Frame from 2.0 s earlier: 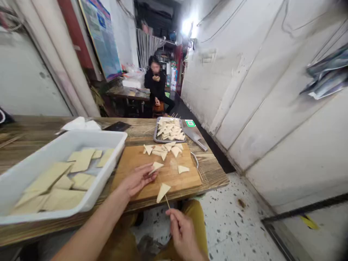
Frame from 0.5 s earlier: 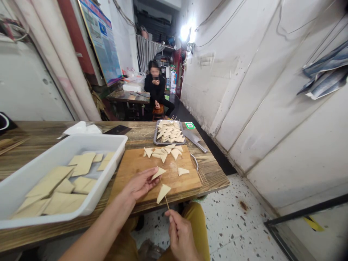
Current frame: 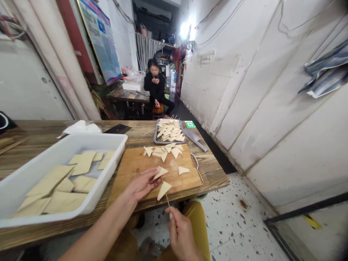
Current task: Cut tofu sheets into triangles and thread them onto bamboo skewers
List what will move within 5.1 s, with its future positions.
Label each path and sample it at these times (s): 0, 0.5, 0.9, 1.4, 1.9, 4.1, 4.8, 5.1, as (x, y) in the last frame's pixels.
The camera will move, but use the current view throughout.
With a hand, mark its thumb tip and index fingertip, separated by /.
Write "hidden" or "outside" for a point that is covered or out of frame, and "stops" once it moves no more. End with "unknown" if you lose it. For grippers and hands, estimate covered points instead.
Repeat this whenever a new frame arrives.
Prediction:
bamboo skewer: (167, 199) (169, 195) (170, 192) (175, 194) (172, 199) (190, 193) (178, 198) (177, 199)
tofu triangle: (164, 189) (165, 186) (167, 184) (174, 188) (170, 194) (189, 188) (177, 193) (176, 194)
tofu triangle: (160, 173) (163, 174) (164, 170) (170, 167) (166, 174) (187, 179) (173, 183) (172, 184)
tofu triangle: hidden hidden hidden hidden hidden (179, 163) (167, 160) (165, 162)
left hand: (159, 171)/(160, 169) (162, 172)/(163, 171) (169, 179)/(170, 178) (173, 179)/(175, 181) (167, 172)/(168, 173) (180, 165)/(179, 161) (166, 159)/(167, 157) (164, 160)/(164, 159)
right hand: (171, 216)/(164, 213) (172, 211)/(166, 207) (172, 208)/(166, 206) (177, 205)/(171, 204) (175, 211)/(169, 211) (191, 204)/(185, 203) (181, 209)/(175, 210) (181, 209)/(173, 211)

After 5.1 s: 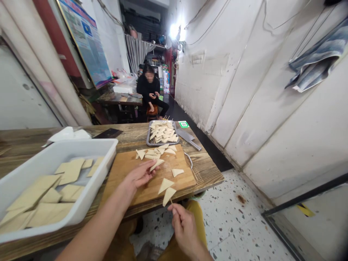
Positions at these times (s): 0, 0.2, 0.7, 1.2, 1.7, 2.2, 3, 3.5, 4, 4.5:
bamboo skewer: (171, 200) (170, 201) (170, 201) (170, 202) (170, 202) (169, 199) (168, 196) (171, 191) (167, 196) (164, 187)
tofu triangle: (169, 195) (168, 195) (168, 196) (168, 197) (169, 197) (167, 195) (166, 191) (169, 186) (165, 191) (162, 182)
tofu triangle: (165, 185) (165, 185) (164, 186) (164, 187) (165, 187) (165, 185) (163, 181) (166, 177) (162, 182) (156, 175)
tofu triangle: (158, 164) (158, 164) (158, 166) (158, 166) (159, 166) (160, 167) (162, 171) (165, 168) (162, 171) (151, 166)
left hand: (156, 162)/(156, 161) (157, 162)/(157, 161) (157, 163)/(158, 161) (157, 163)/(159, 162) (159, 164)/(160, 163) (159, 164)/(162, 163) (161, 166)/(164, 166) (162, 169)/(165, 168) (162, 172)/(163, 173) (149, 166)/(152, 166)
right hand: (174, 210)/(167, 212) (173, 211)/(166, 211) (173, 211)/(166, 211) (173, 212)/(167, 214) (173, 212)/(166, 214) (172, 210)/(166, 212) (170, 206)/(164, 208) (174, 200)/(168, 203) (170, 206)/(164, 208) (172, 195)/(167, 199)

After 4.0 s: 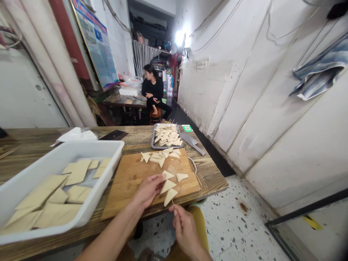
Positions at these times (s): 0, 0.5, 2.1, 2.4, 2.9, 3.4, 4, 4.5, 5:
bamboo skewer: (172, 201) (169, 192) hidden hidden hidden hidden hidden hidden hidden
tofu triangle: (170, 196) (167, 187) hidden hidden hidden hidden hidden hidden hidden
tofu triangle: (167, 186) (161, 179) hidden hidden hidden hidden hidden hidden hidden
tofu triangle: (167, 175) (157, 170) hidden hidden hidden hidden hidden hidden hidden
bamboo skewer: hidden hidden hidden hidden hidden hidden hidden (171, 202) (157, 191)
tofu triangle: hidden hidden hidden hidden hidden hidden (154, 163) (147, 169) (145, 171)
left hand: (168, 176)/(168, 177) (155, 170)/(158, 170) (137, 181)/(137, 176) (144, 176)/(143, 169) (165, 155)/(158, 154) (161, 157)/(161, 155) (151, 165)/(152, 161) (149, 171)/(147, 162) (142, 171)/(143, 168)
right hand: (175, 212)/(169, 214) (177, 200)/(172, 205) unknown

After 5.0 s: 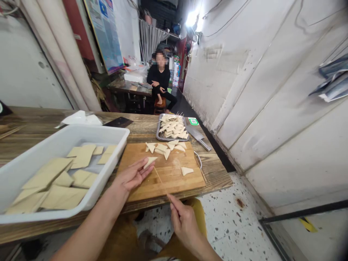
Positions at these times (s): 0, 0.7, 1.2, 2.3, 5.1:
bamboo skewer: (162, 183) (165, 199) (202, 173) (169, 221) hidden
right hand: (172, 207)/(166, 196) (175, 203)/(170, 204) (200, 171)/(185, 184) (168, 192)/(169, 215) (205, 173)/(207, 170)

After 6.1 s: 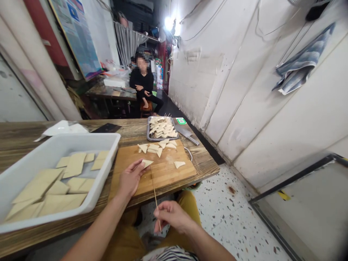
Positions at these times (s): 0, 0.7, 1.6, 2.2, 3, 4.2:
tofu triangle: (147, 164) (145, 164) (146, 166) (152, 170) (156, 171) (176, 181)
bamboo skewer: (156, 199) (159, 188) (157, 188) (160, 188) (162, 187) (178, 186)
left hand: (145, 164)/(144, 160) (142, 164)/(141, 162) (143, 165)/(143, 164) (148, 169)/(150, 166) (152, 171)/(153, 168) (158, 150)/(155, 144)
right hand: (154, 213)/(156, 216) (168, 207)/(161, 197) (168, 207)/(161, 197) (168, 205)/(161, 196) (170, 203)/(162, 196) (178, 187)/(173, 193)

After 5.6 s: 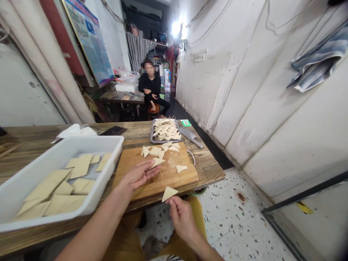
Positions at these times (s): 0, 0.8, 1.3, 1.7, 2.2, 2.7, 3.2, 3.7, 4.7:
tofu triangle: (169, 193) (169, 193) (168, 194) (168, 194) (168, 194) (167, 193) (168, 187) (174, 185) (178, 189)
bamboo skewer: (171, 199) (171, 199) (170, 199) (169, 200) (170, 200) (169, 198) (170, 192) (175, 190) (179, 194)
tofu triangle: (158, 162) (158, 163) (159, 164) (159, 165) (161, 167) (161, 169) (167, 174) (171, 177) (175, 180)
tofu triangle: (162, 154) (162, 154) (162, 154) (162, 154) (162, 154) (162, 154) (162, 154) (162, 154) (163, 164)
left hand: (155, 163)/(156, 161) (154, 164)/(155, 162) (156, 166)/(157, 163) (156, 163)/(158, 162) (158, 166)/(160, 165) (159, 167)/(161, 166) (165, 172)/(166, 172) unknown
right hand: (171, 201)/(164, 205) (171, 201)/(164, 206) (170, 201)/(164, 206) (170, 201)/(163, 206) (170, 202)/(163, 207) (169, 199)/(163, 206) (171, 194)/(164, 200) (176, 191)/(170, 196) (180, 195)/(176, 201)

